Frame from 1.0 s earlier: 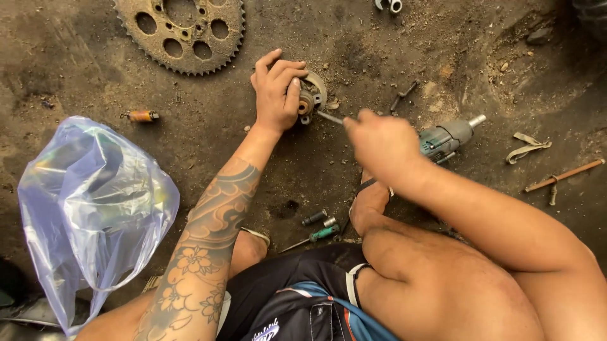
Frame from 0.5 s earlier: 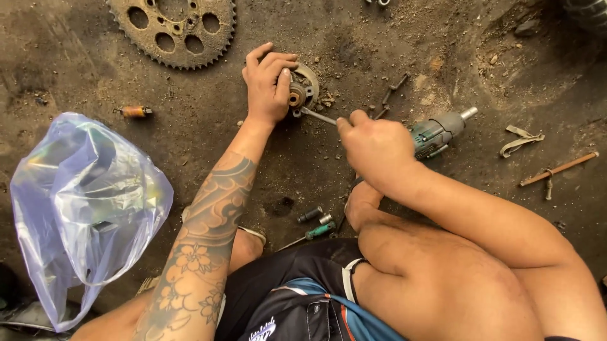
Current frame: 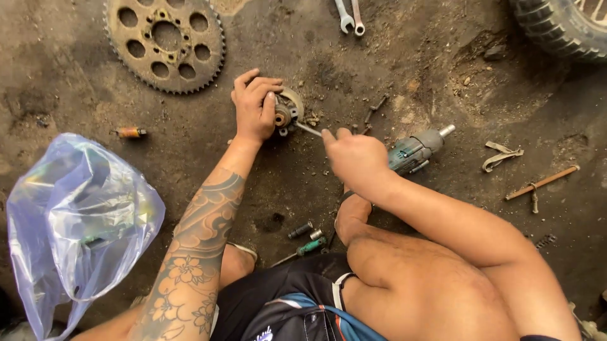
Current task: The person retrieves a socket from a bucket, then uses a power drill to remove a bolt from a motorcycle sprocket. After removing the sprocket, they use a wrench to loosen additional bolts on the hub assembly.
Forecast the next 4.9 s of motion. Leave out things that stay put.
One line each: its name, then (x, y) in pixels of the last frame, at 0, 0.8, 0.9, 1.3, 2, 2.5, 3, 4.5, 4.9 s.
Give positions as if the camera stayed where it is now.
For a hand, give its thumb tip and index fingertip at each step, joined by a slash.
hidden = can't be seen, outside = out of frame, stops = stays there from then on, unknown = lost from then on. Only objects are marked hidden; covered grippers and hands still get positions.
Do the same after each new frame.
round metal sprocket hub: (283, 112) (286, 124) (288, 125) (286, 127) (287, 124) (289, 127) (291, 127) (287, 126) (292, 128)
flat metal pry bar: (334, 139) (350, 144) (339, 142) (335, 143) (346, 142) (346, 148) (347, 149) (349, 147) (364, 139)
left hand: (270, 96)/(282, 95) (269, 92)/(281, 82) (277, 100)/(287, 93) (280, 106)/(286, 100) (280, 106)/(285, 99) (279, 105)/(285, 100) (283, 102)/(287, 98) (294, 136)/(264, 106) (287, 150)/(287, 109)
right hand: (338, 150)/(326, 135) (353, 151)/(343, 145) (347, 152)/(335, 144) (343, 149)/(333, 145) (344, 147)/(339, 148) (342, 152)/(342, 156) (348, 152)/(347, 153) (344, 151)/(351, 160) (362, 149)/(361, 141)

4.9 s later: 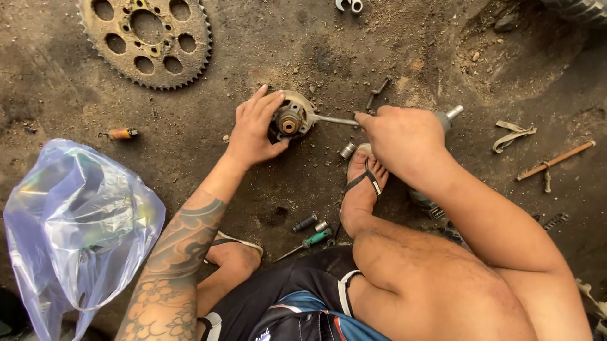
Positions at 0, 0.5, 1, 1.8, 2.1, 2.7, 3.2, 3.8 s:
round metal sprocket hub: (290, 116) (292, 113) (291, 117) (285, 120) (281, 113) (300, 116) (291, 104) (274, 86)
flat metal pry bar: (368, 124) (349, 122) (348, 128) (372, 125) (394, 109) (348, 121) (355, 101) (337, 153)
left hand: (287, 139)/(284, 95) (301, 136)/(288, 98) (304, 134)/(289, 99) (299, 144)/(283, 105) (246, 104)/(304, 97) (261, 110)/(311, 100) (258, 110)/(291, 87) (243, 110)/(269, 67)
right hand: (367, 134)/(365, 125) (351, 137)/(351, 130) (348, 134)/(351, 135) (371, 130)/(366, 123) (394, 119)/(391, 104) (353, 140)/(346, 115) (371, 145)/(371, 109) (328, 152)/(325, 161)

